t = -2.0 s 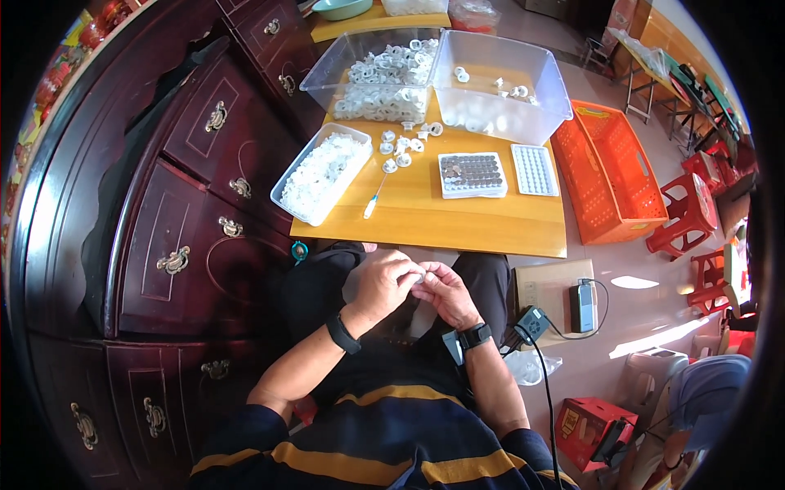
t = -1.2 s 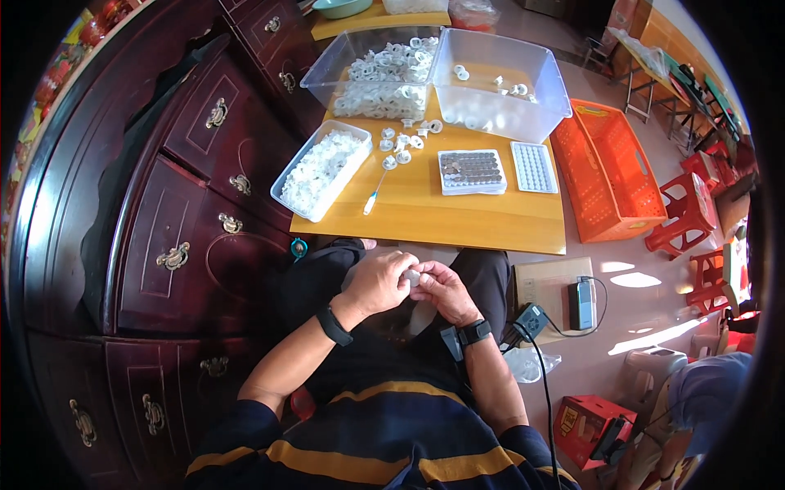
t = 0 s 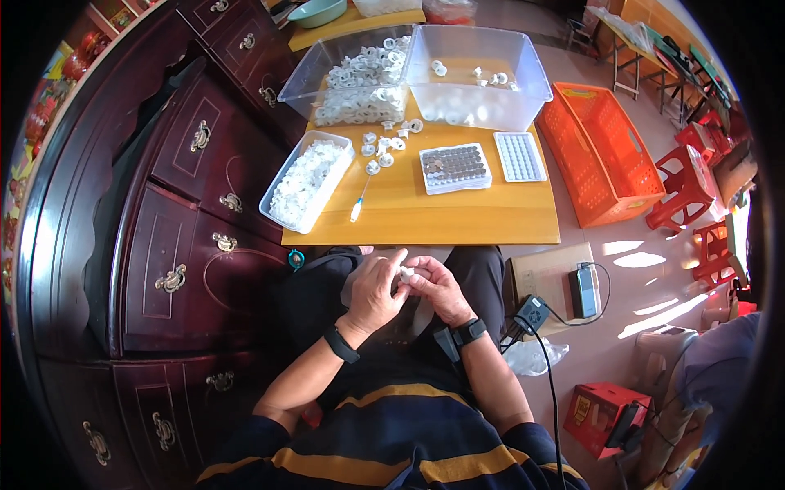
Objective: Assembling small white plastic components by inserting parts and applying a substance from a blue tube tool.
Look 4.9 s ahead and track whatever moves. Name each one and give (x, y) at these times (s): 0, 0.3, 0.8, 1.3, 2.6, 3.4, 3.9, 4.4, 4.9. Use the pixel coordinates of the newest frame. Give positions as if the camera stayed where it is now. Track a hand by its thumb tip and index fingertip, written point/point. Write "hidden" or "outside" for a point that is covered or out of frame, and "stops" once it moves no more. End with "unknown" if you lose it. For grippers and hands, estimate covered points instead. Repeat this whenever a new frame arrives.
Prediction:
white plastic LED ring: (406, 272) (405, 272) (404, 276) (406, 272) (442, 233) (475, 214) (493, 204) stops
white plastic LED ring: (372, 167) (372, 167) (372, 167) (372, 167) (372, 167) (372, 167) (374, 165) (392, 206) (422, 266)
left hand: (402, 283)/(404, 252) (405, 281)/(404, 253) (397, 275)/(398, 271) (401, 283)/(401, 260) (443, 243)/(440, 224) (493, 219)/(490, 203) (375, 172)/(366, 164) (392, 211)/(383, 206) (418, 272)/(417, 264)
right hand: (413, 277)/(409, 265) (414, 274)/(411, 260) (413, 274)/(401, 269) (411, 275)/(405, 262) (424, 263)/(410, 263) (417, 275)/(407, 277) (420, 275)/(410, 274) (429, 269)/(422, 260) (430, 266)/(420, 260)

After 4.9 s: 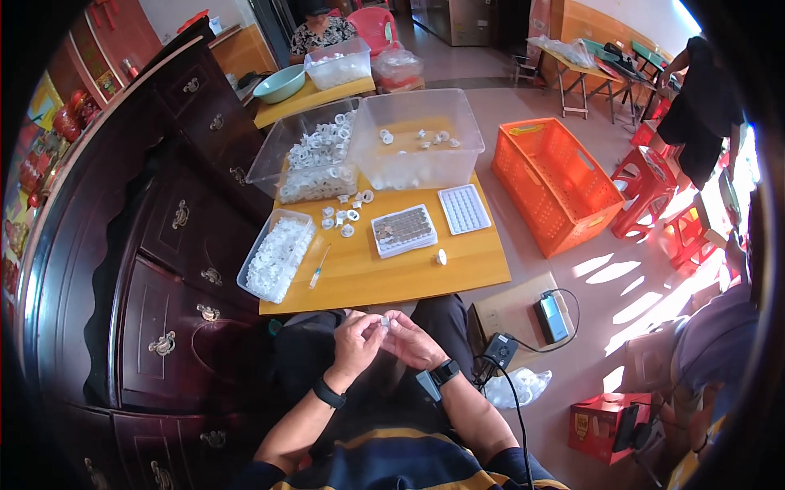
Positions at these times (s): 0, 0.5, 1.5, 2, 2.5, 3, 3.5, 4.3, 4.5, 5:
white plastic LED ring: (385, 322) (390, 330) (393, 336) (393, 335) (390, 324) (384, 324) (384, 321) (374, 334) stops
left hand: (384, 328)/(381, 321) (297, 279)/(293, 272) (388, 242)/(388, 239) (388, 238)/(386, 239) (376, 322)/(378, 319) (375, 322)/(377, 319) (373, 321)/(373, 318) (376, 329)/(371, 326) (356, 319)/(353, 319) (336, 263)/(336, 260)
right hand: (394, 321)/(385, 317) (390, 331)/(388, 322) (389, 336)/(382, 334) (389, 334)/(382, 334) (396, 329)/(387, 317) (395, 326)/(384, 317) (397, 321)/(387, 315) (386, 334)/(379, 328) stops

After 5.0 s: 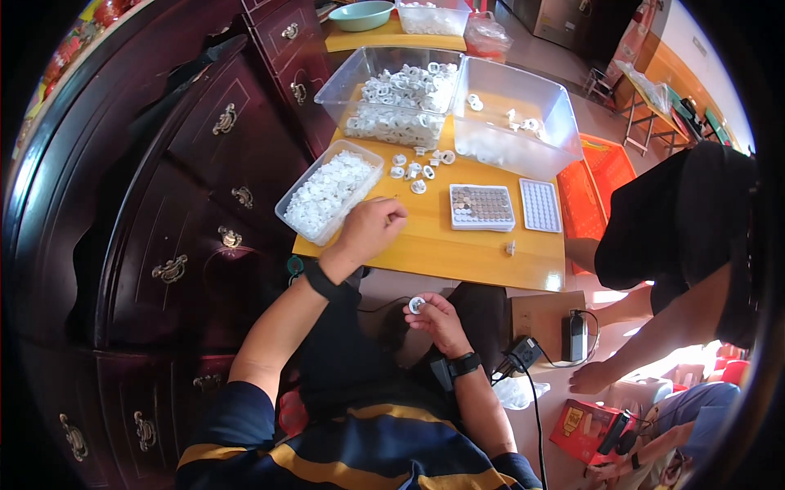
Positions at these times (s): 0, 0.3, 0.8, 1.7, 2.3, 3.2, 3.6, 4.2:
white plastic LED ring: (417, 304) (412, 304) (400, 304) (406, 301) (412, 299) (405, 307) (405, 310) (413, 293)
left hand: (401, 218)/(401, 214) (447, 199)/(444, 197) (451, 198)/(446, 193) (450, 196)/(447, 196) (407, 294)/(407, 294) (405, 306)/(399, 300) (403, 309)/(398, 305) (322, 199)/(319, 196)
right hand: (422, 305)/(415, 299) (415, 302)/(408, 299) (402, 299)/(395, 298) (411, 298)/(403, 296) (420, 301)/(411, 290) (412, 310)/(404, 301) (412, 311)/(403, 303) (412, 295)/(408, 287)

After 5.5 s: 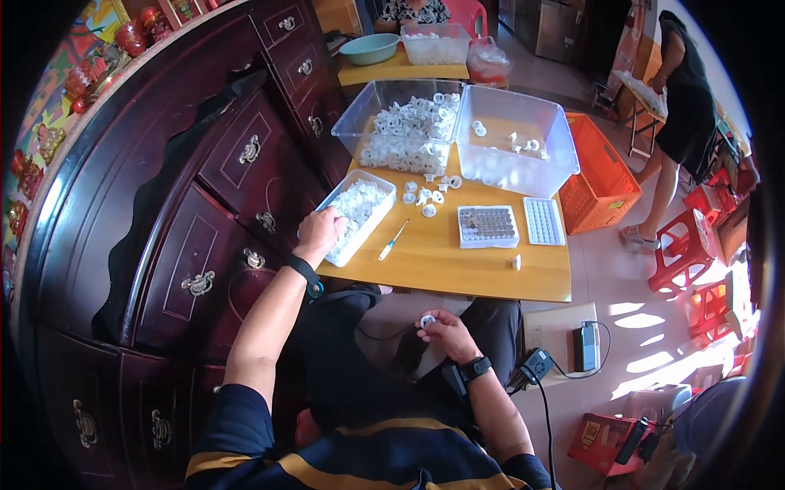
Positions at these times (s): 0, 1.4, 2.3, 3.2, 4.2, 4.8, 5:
white plastic LED ring: hidden (425, 312) (420, 318) (421, 317) (413, 324) stops
left hand: (343, 220)/(333, 219) (414, 318)/(415, 313) (418, 313)/(417, 312) (419, 314)/(415, 311) (410, 325)/(415, 314) (411, 326)/(418, 309) (414, 329)/(416, 305)

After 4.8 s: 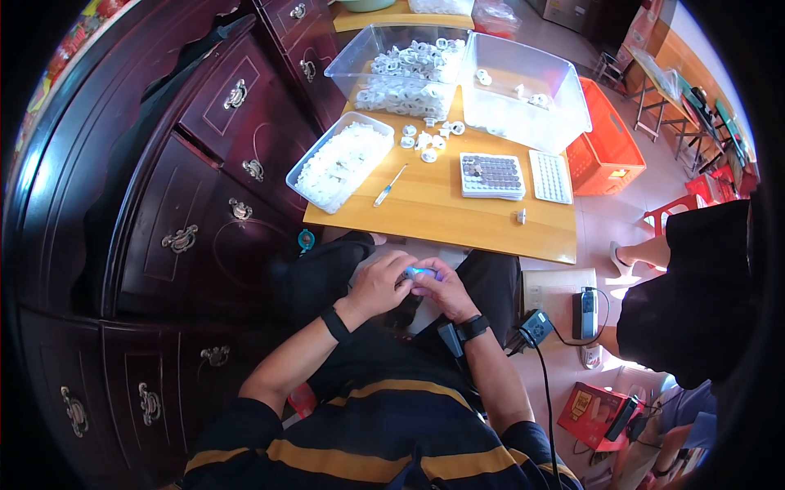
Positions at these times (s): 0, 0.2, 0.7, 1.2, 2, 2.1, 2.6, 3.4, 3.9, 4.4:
white plastic LED ring: (412, 272) (412, 273) (417, 272) (416, 273) (542, 230) (544, 221) stops
left hand: (408, 279)/(416, 261) (411, 283)/(414, 256) (411, 282)/(417, 256) (413, 280)/(418, 257) (276, 459)/(290, 460) (276, 460)/(289, 461) (342, 306)/(338, 297) (307, 345)/(319, 349) (243, 434)/(242, 429) (235, 430)/(235, 427)
right hand: (419, 274)/(416, 267) (419, 274)/(417, 267) (414, 277)/(415, 264) (419, 274)/(417, 263) (547, 229)/(546, 222) (548, 222)/(549, 214) (545, 218)/(546, 212) (493, 263)/(494, 257) (482, 262)/(483, 259) (480, 262)/(482, 259)

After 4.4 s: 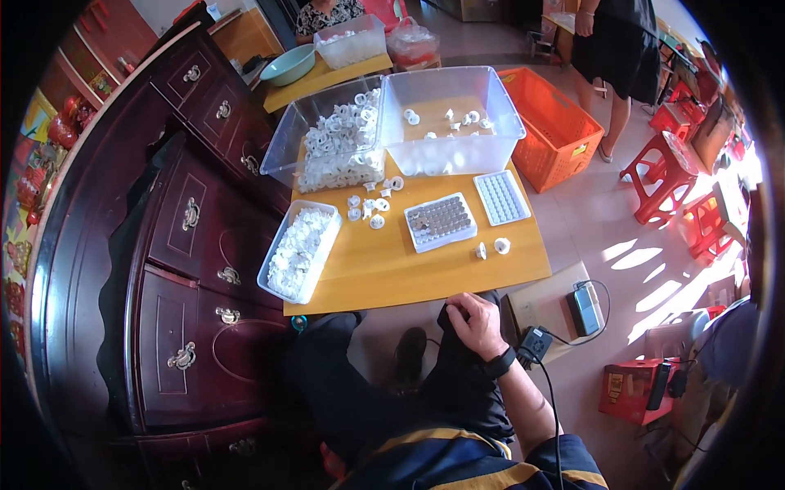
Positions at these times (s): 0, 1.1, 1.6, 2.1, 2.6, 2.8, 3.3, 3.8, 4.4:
thin blue and white tool: hidden hidden hidden hidden hidden hidden hidden (323, 301) (348, 266)
left hand: outside outside outside outside outside outside outside (334, 314)/(337, 307) (336, 255)/(335, 245)
right hand: (453, 307)/(454, 303) (451, 307)/(453, 302) (452, 306)/(453, 301) (451, 306)/(453, 301) (453, 306)/(453, 300) (451, 305)/(452, 300) (453, 304)/(454, 299) (441, 310)/(435, 309) (413, 324)/(405, 324)

